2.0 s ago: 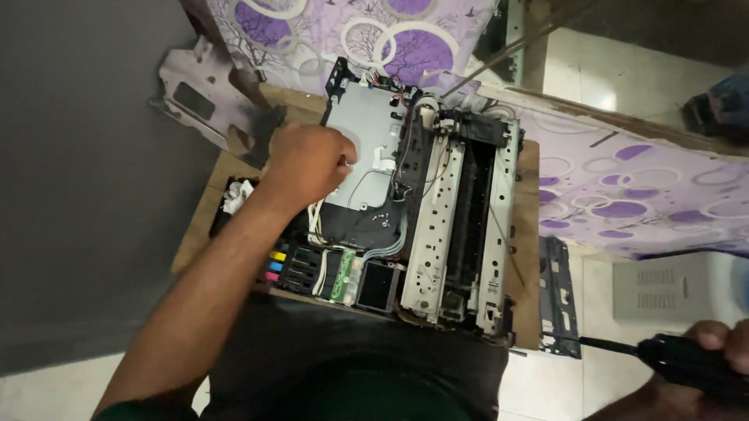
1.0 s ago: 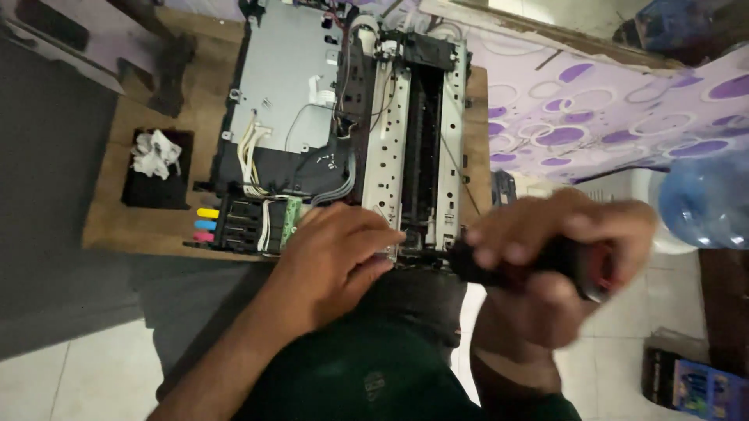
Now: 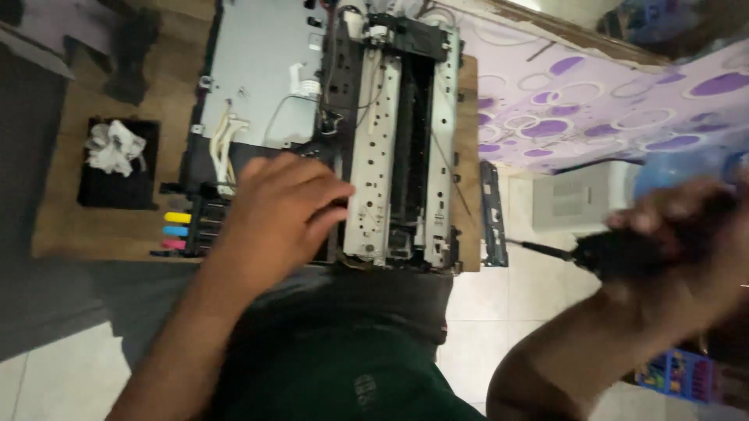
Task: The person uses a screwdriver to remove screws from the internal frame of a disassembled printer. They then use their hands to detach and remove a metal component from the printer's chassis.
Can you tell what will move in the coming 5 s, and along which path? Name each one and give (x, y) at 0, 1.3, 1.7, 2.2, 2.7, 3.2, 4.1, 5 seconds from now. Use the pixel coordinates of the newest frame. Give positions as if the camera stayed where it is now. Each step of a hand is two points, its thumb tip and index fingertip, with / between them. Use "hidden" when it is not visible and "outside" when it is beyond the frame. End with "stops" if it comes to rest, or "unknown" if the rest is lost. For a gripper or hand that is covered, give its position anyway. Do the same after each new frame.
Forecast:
black and red multi-bit screwdriver: (650, 248) (576, 250) (497, 339) (488, 316) (474, 323) (364, 221) (351, 212) (470, 153)
left hand: (341, 217)/(352, 192) outside/(483, 243) (467, 362)/(460, 283) (454, 329)/(454, 282) (461, 363)/(436, 261) (383, 265)/(338, 193) (351, 249)/(346, 193) (454, 198)/(469, 179)
right hand: (746, 209)/(714, 185) (690, 213)/(660, 189) (592, 387)/(574, 293) (619, 344)/(564, 269) (584, 337)/(524, 249) (366, 299)/(385, 255) (387, 223)/(386, 228) (423, 231)/(420, 224)

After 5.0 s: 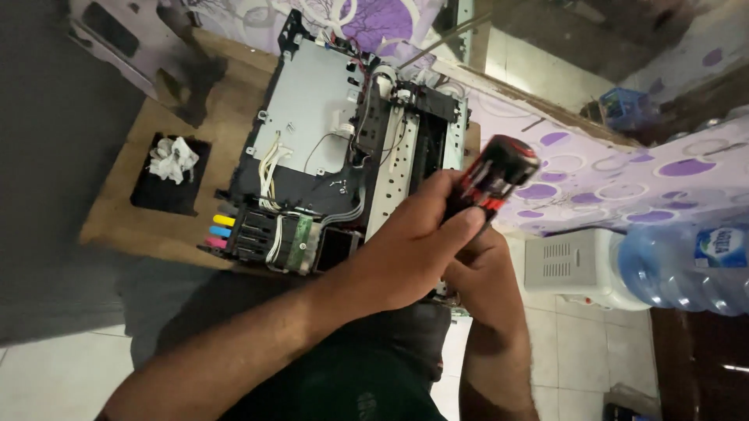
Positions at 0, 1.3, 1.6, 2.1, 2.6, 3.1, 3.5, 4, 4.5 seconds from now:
black and red multi-bit screwdriver: (486, 187) (477, 208) (473, 202) stops
left hand: (477, 212)/(485, 204) (386, 212)/(394, 228) (362, 225)/(365, 246) (379, 228)/(364, 230) (381, 227)/(372, 232) (382, 226)/(374, 231) (382, 225)/(374, 229) (379, 228)/(375, 224) (381, 246)/(376, 229)
right hand: (438, 254)/(436, 248) (415, 229)/(418, 229) (412, 219)/(414, 219) (407, 214)/(409, 219) (410, 222)/(411, 225) (409, 212)/(410, 216) stops

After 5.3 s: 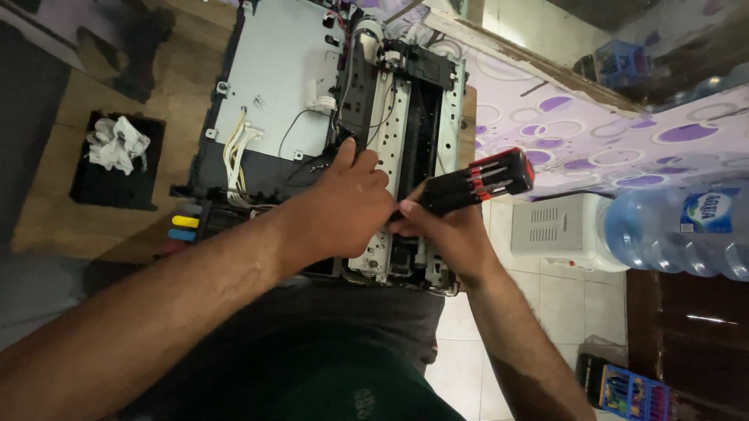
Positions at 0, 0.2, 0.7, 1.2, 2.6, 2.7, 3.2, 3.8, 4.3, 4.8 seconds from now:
black and red multi-bit screwdriver: (466, 187) (469, 186) (453, 166) (448, 158) (455, 155) (456, 155) (466, 170) (507, 235) (404, 358) (401, 334)
right hand: (397, 203)/(400, 204) (399, 202)/(400, 204) (391, 198)/(388, 200) (394, 198)/(389, 203) (399, 191)/(396, 200) (401, 193)/(400, 200) (405, 197)/(404, 196) (415, 235)/(416, 228) (456, 390)/(420, 356) (433, 355)/(431, 335)

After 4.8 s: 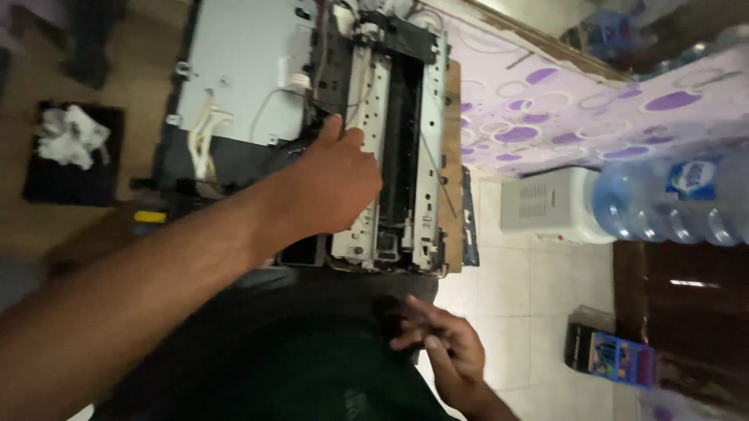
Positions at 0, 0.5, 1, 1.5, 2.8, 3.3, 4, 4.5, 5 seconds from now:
black and red multi-bit screwdriver: (396, 318) (390, 311) (456, 263) hidden (481, 216) (476, 205) (471, 196) (468, 191) (467, 186)
left hand: (352, 191)/(353, 205) (345, 190)/(340, 215) (339, 181)/(343, 200) (349, 193)/(348, 205) (369, 186)/(373, 189) (376, 187)/(372, 187) stops
right hand: (429, 336)/(426, 317) (406, 324)/(403, 288) (462, 231)/(462, 215) (409, 244)/(397, 230) (381, 225)/(376, 225) (370, 216)/(394, 220) (371, 209)/(405, 226) (375, 211)/(409, 227) (372, 216)/(411, 224)

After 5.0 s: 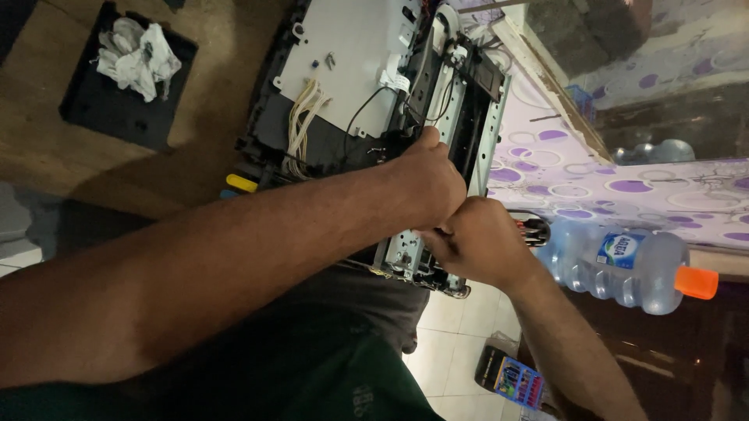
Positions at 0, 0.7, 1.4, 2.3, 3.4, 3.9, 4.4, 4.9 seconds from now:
black and red multi-bit screwdriver: (527, 232) (526, 236) (508, 215) (500, 242) (475, 232) (462, 218) (480, 264) (479, 254)
left hand: (426, 200)/(423, 204) (423, 198)/(425, 202) (421, 200)/(420, 204) (424, 199)/(423, 203) (431, 197)/(423, 204) (445, 198)/(432, 205) (431, 201)/(419, 207) (410, 223)/(403, 223)
right hand: (423, 233)/(461, 250) (414, 228)/(449, 245) (405, 229)/(422, 233) (406, 236)/(419, 241) (405, 231)/(404, 240) (392, 227)/(409, 237) (400, 239)/(410, 242) (411, 246)/(416, 254)

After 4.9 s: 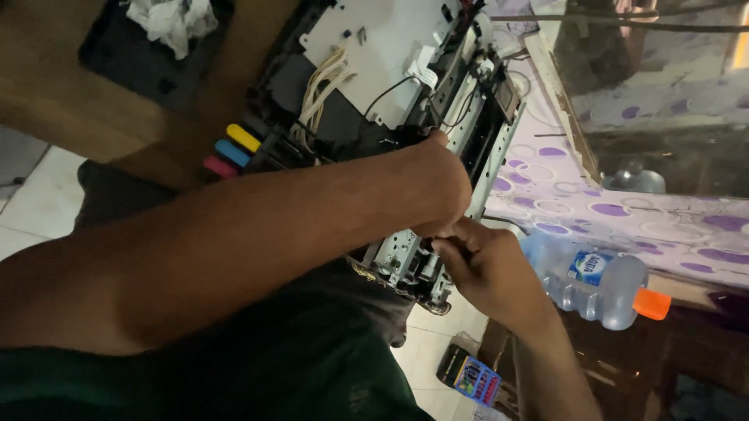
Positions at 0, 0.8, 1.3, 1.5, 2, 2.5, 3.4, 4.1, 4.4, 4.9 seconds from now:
black and red multi-bit screwdriver: (500, 258) (482, 249) (486, 232) stops
left hand: (425, 219)/(417, 218) (403, 205)/(394, 206) (401, 203)/(393, 206) (400, 201)/(390, 204) (410, 208)/(402, 207) (422, 197)/(415, 199) (426, 193)/(410, 197) (428, 198)/(407, 198) (435, 176)/(423, 193) (255, 125)/(243, 63)
right hand: (432, 243)/(435, 251) (489, 187)/(483, 192) (487, 187)/(488, 180) (512, 200)/(536, 189) (414, 243)/(412, 234) (399, 240)/(404, 239) (402, 234)/(409, 236) (414, 224)/(414, 229) (419, 229)/(417, 230) (417, 230)/(416, 236)

